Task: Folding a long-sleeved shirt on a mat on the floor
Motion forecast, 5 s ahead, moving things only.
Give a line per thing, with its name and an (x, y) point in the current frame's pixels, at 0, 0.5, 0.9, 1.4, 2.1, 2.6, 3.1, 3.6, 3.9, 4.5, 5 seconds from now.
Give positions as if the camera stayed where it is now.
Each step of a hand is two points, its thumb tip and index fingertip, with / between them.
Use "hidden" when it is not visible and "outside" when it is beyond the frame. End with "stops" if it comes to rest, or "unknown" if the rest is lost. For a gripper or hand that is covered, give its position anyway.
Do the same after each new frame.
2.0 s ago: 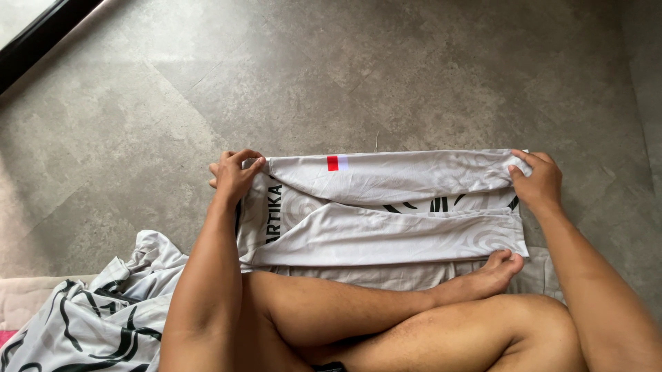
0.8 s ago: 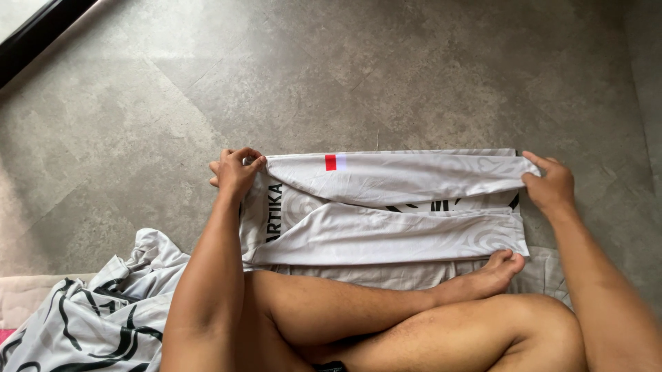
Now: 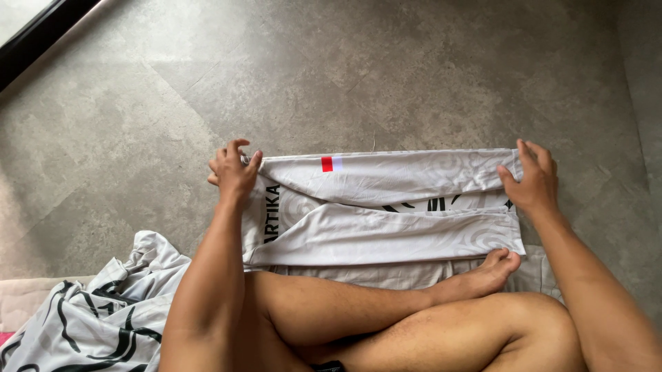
white long-sleeved polo shirt with black collar: (381, 208) (376, 210) (376, 210) (376, 210) (375, 208) (379, 195) (377, 198) (377, 198) (377, 198) (376, 201) (374, 196)
left hand: (262, 153)/(251, 146) (350, 199)/(338, 156) (351, 196)/(335, 157) (341, 191)/(322, 153) (332, 186)/(316, 150) (319, 168)/(299, 132) (318, 163)/(291, 127) (402, 212)/(413, 172) (469, 213)/(489, 199) (523, 162)/(526, 166) (496, 157)/(517, 158)
right hand: (500, 170)/(517, 143) (436, 187)/(441, 156) (460, 178)/(479, 151) (459, 178)/(479, 151) (457, 177)/(478, 149) (458, 162)/(481, 134) (477, 151)/(500, 126) (531, 212)/(539, 200) (521, 227)/(533, 217) (525, 227)/(534, 220) (518, 229)/(519, 214)

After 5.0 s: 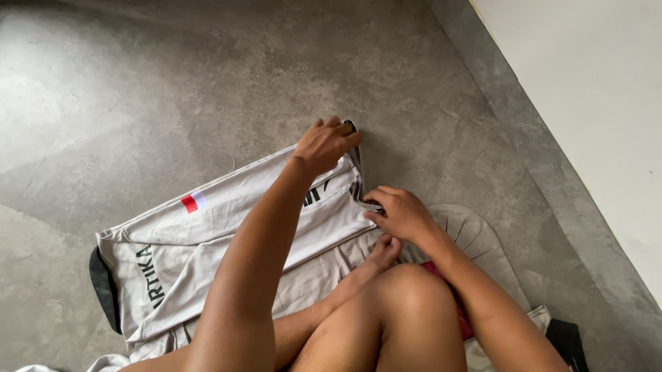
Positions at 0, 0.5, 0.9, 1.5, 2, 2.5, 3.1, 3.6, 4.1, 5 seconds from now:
white long-sleeved polo shirt with black collar: (233, 236) (229, 238) (227, 239) (228, 239) (228, 239) (229, 238) (248, 224) (249, 217) (235, 225) (229, 228)
left hand: (338, 149)/(353, 144) (314, 150)/(314, 132) (318, 143)/(301, 126) (310, 149)/(306, 130) (337, 163)/(343, 165) (335, 156)/(337, 160) (340, 139)/(346, 141) (340, 146)/(343, 142) (312, 152)/(317, 144) (231, 199)/(198, 178)
right hand: (368, 215)/(366, 199) (354, 226)/(353, 217) (358, 227)/(356, 220) (350, 239)/(354, 230) (359, 217)/(352, 210) (359, 223)/(364, 210) (373, 199)/(380, 186) (368, 186)/(374, 176) (348, 207)/(345, 201) (265, 261)/(259, 251)

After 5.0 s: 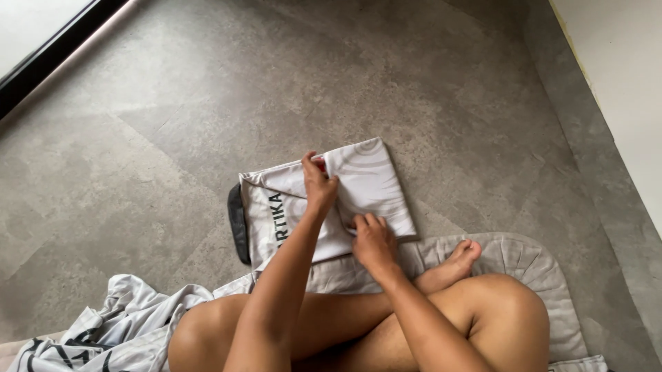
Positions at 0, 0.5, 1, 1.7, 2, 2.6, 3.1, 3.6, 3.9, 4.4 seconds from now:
white long-sleeved polo shirt with black collar: (323, 204) (345, 195) (351, 195) (354, 197) (350, 195) (342, 196) (340, 198) (346, 194) stops
left hand: (335, 178)/(315, 152) (334, 171)/(335, 153) (325, 182)/(323, 160) (302, 190)/(298, 167) (299, 190)/(294, 165) (285, 194)/(286, 169) (283, 182)/(283, 171) (290, 178)/(288, 167) stops
right hand: (359, 238)/(357, 227) (361, 232)/(355, 220) (353, 239)/(346, 228) (332, 248)/(323, 236) (322, 247)/(313, 237) (310, 254)/(304, 245) (308, 260)/(307, 255) (311, 256)/(308, 249) (309, 257)/(309, 255) (307, 268)/(311, 264)

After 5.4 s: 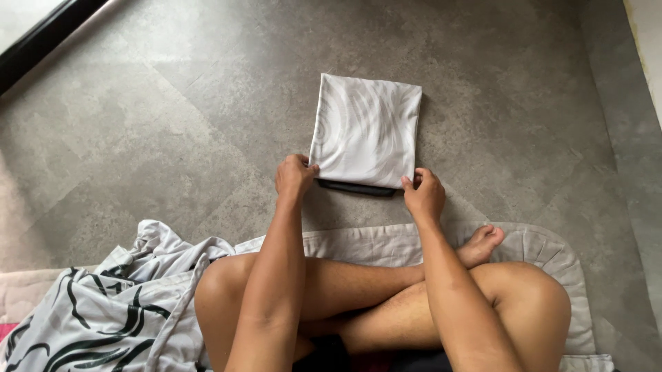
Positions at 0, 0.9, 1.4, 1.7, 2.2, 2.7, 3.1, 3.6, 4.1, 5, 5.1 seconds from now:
white long-sleeved polo shirt with black collar: (366, 134) (367, 144) (366, 144) (366, 145) (366, 139) (381, 156) (382, 190) (368, 185) (368, 177) stops
left hand: (316, 168)/(310, 164) (317, 177)/(322, 175) (305, 183)/(322, 176) (303, 181)/(321, 177) (316, 176)/(321, 167) (324, 155)/(320, 152) (316, 148)/(316, 148) (321, 135)/(320, 135) (330, 141)/(319, 130) (357, 162)/(341, 134) (360, 158)/(341, 136)
right hand: (405, 179)/(417, 171) (415, 181)/(414, 177) (422, 199)/(411, 180) (424, 195)/(414, 181) (417, 184)/(417, 172) (442, 157)/(446, 156) (457, 139)/(455, 146) (421, 140)/(426, 135) (412, 144)/(424, 127) (374, 161)/(389, 137) (372, 161)/(389, 137)

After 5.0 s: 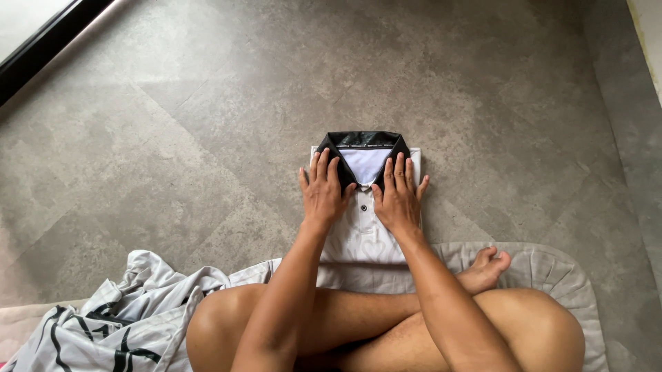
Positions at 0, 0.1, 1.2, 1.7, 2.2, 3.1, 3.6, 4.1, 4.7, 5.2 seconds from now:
left hand: (354, 187)/(337, 159) (358, 183)/(337, 160) (300, 162)/(300, 157) (315, 158)/(310, 158) (315, 152)/(311, 152) (317, 159)/(309, 154) (344, 178)/(322, 156) (363, 201)/(329, 163) (369, 209)/(342, 175) (350, 174)/(323, 152)
right hand: (373, 185)/(388, 160) (371, 185)/(388, 160) (427, 167)/(429, 155) (409, 171)/(414, 154) (313, 235)/(312, 214) (389, 173)/(408, 153) (409, 172)/(413, 150) (378, 187)/(398, 156) (366, 205)/(376, 175) (389, 172)/(402, 152)

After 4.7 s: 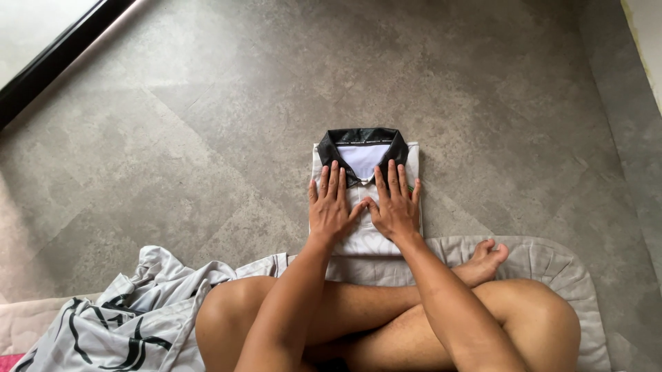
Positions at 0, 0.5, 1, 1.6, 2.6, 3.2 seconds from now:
left hand: (368, 202)/(342, 169) (350, 168)/(324, 148) (322, 155)/(312, 152) (317, 149)/(307, 148) (316, 146)/(318, 158) (315, 139)/(320, 150)
right hand: (365, 198)/(375, 168) (387, 166)/(400, 147) (410, 155)/(420, 149) (415, 145)/(427, 150) (404, 145)/(407, 154) (422, 142)/(419, 153)

